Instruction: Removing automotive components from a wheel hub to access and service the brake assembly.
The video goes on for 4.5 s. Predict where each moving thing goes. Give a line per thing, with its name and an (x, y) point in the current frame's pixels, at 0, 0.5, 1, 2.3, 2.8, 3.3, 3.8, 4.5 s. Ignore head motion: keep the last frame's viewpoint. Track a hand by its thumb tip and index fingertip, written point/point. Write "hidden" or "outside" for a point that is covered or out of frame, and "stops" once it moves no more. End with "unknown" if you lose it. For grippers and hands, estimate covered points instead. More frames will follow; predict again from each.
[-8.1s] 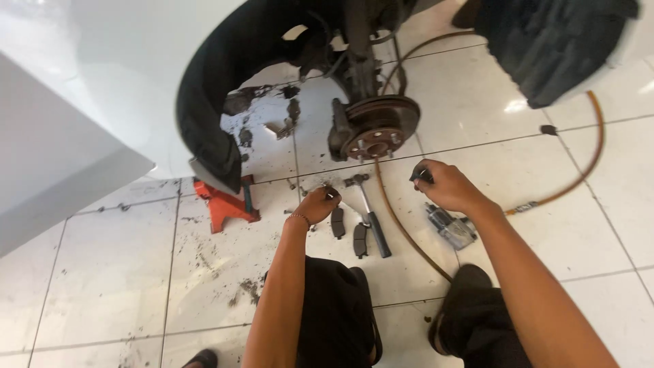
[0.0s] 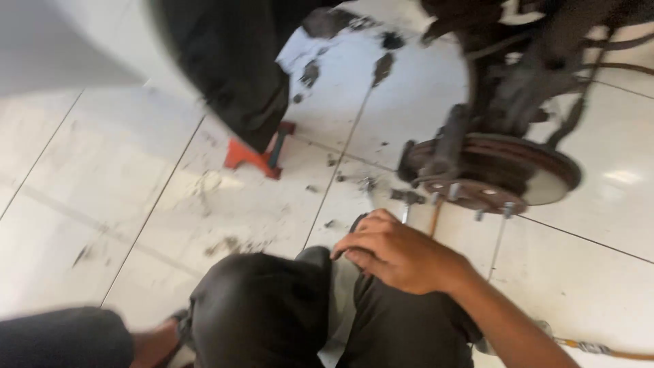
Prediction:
rusty brake disc with wheel studs: (496, 174) (496, 174) (496, 174) (496, 174) (512, 170) (511, 181) (512, 177) (505, 171)
dark strip of sandpaper: hidden (453, 229) (607, 206) (604, 194) (592, 184) (584, 186) (576, 189) hidden
right hand: (347, 257)/(338, 258) (451, 230)/(433, 222) (583, 197)/(598, 191) (561, 184)/(625, 151) (556, 179)/(604, 146) (524, 185)/(559, 134) (532, 183)/(590, 132) (508, 171)/(561, 121)

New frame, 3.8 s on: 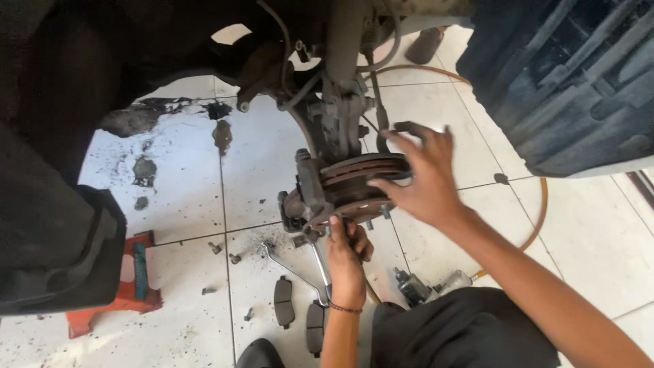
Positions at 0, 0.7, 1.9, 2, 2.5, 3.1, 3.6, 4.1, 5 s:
rusty brake disc with wheel studs: (357, 187) (349, 187) (360, 185) (359, 184) (359, 192) (342, 191) (364, 189) (370, 189) (361, 191)
dark strip of sandpaper: (399, 179) hidden (407, 172) (406, 173) (399, 180) (407, 179) (414, 179) (436, 178) (421, 181)
left hand: (331, 218)/(352, 236) (329, 217)/(350, 232) (318, 234)/(342, 239) (319, 230)/(339, 240) (342, 228)/(341, 233) (346, 223)/(336, 216) (331, 225)/(342, 224) (329, 227)/(341, 238) (357, 224)/(344, 223)
right hand: (370, 187)/(382, 134) (349, 187)/(360, 134) (383, 182)/(394, 135) (379, 184)/(390, 136) (374, 188)/(382, 140) (349, 189)/(349, 143) (391, 187)/(406, 149) (408, 182)/(423, 151) (394, 188)/(421, 148)

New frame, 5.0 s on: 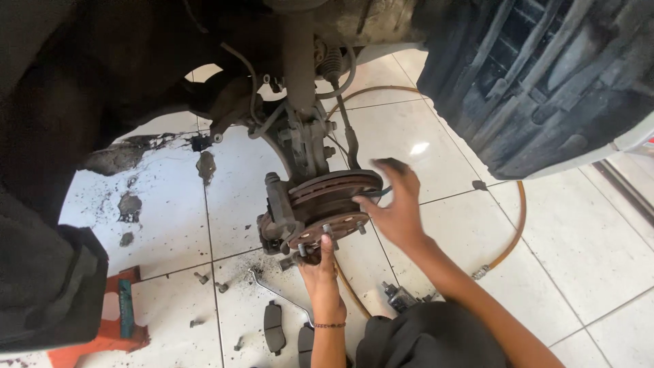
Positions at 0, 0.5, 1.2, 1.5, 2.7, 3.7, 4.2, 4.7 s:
rusty brake disc with wheel studs: (330, 205) (330, 208) (309, 215) (314, 207) (315, 222) (322, 215) stops
dark strip of sandpaper: (381, 192) (385, 200) hidden hidden hidden (385, 210) (388, 202) (390, 202)
left hand: (327, 237)/(317, 238) (322, 240)/(322, 244) (311, 247)/(314, 252) (315, 242)/(310, 241) (332, 246)/(311, 238) (294, 257)/(303, 261) (293, 257)/(300, 256) (293, 261)/(301, 261)
right hand: (358, 200)/(377, 161) (358, 200)/(380, 161) (322, 209)/(336, 162) (335, 204)/(352, 158) (332, 206)/(347, 167) (355, 210)/(370, 172) (354, 211)/(372, 176) (359, 210)/(377, 177)

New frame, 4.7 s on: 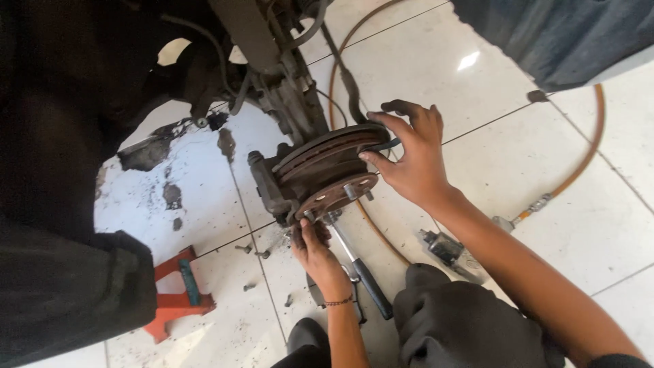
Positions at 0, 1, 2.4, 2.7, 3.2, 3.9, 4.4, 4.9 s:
dark strip of sandpaper: (389, 144) (380, 129) (374, 144) (398, 141) (386, 143) (373, 145) (386, 141) (403, 136)
left hand: (303, 227)/(312, 225) (304, 212)/(315, 230) (319, 209)/(335, 226) (315, 215)/(331, 221) (316, 210)/(329, 216) (323, 204)/(339, 213) stops
right hand: (356, 162)/(367, 119) (347, 152)/(355, 101) (349, 164)/(357, 113) (369, 153)/(382, 108) (352, 163)/(355, 116) (341, 162)/(340, 115) (348, 161)/(352, 109) (371, 149)/(386, 100)

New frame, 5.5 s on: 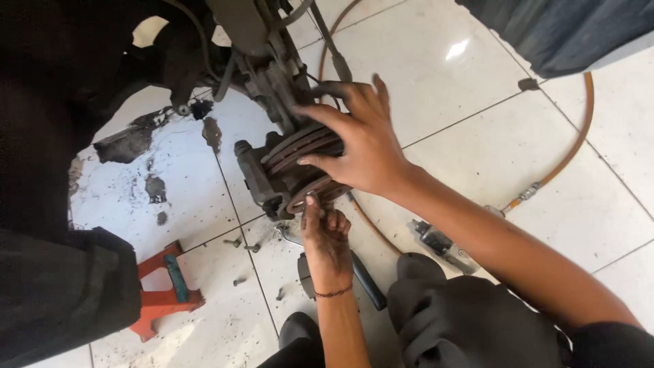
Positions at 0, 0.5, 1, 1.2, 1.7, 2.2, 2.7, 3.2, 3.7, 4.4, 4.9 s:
rusty brake disc with wheel studs: (307, 168) (313, 164) (323, 163) (313, 170) (316, 170) (324, 166) (325, 156) (327, 167) (323, 164) stops
dark strip of sandpaper: (370, 138) (343, 145) (366, 136) (369, 136) (374, 136) (379, 136) (395, 138) (394, 153) (384, 145) (391, 131) hidden
left hand: (307, 201)/(320, 219) (312, 199)/(326, 212) (318, 198)/(331, 208) (318, 197)/(332, 208) (330, 194)/(341, 204) (345, 189)/(364, 195) (326, 199)/(341, 203) (296, 217)/(311, 220) (296, 213)/(310, 220) (300, 207)/(315, 212) (299, 200)/(315, 208)
right hand: (307, 164)/(307, 111) (316, 164)/(317, 102) (325, 158)/(330, 98) (307, 167)/(303, 109) (315, 165)/(313, 108) (347, 151)/(356, 108) (386, 141)/(394, 136) (375, 157)/(384, 146) (358, 153)/(383, 134) (358, 146)/(373, 102) (354, 145)/(357, 99)

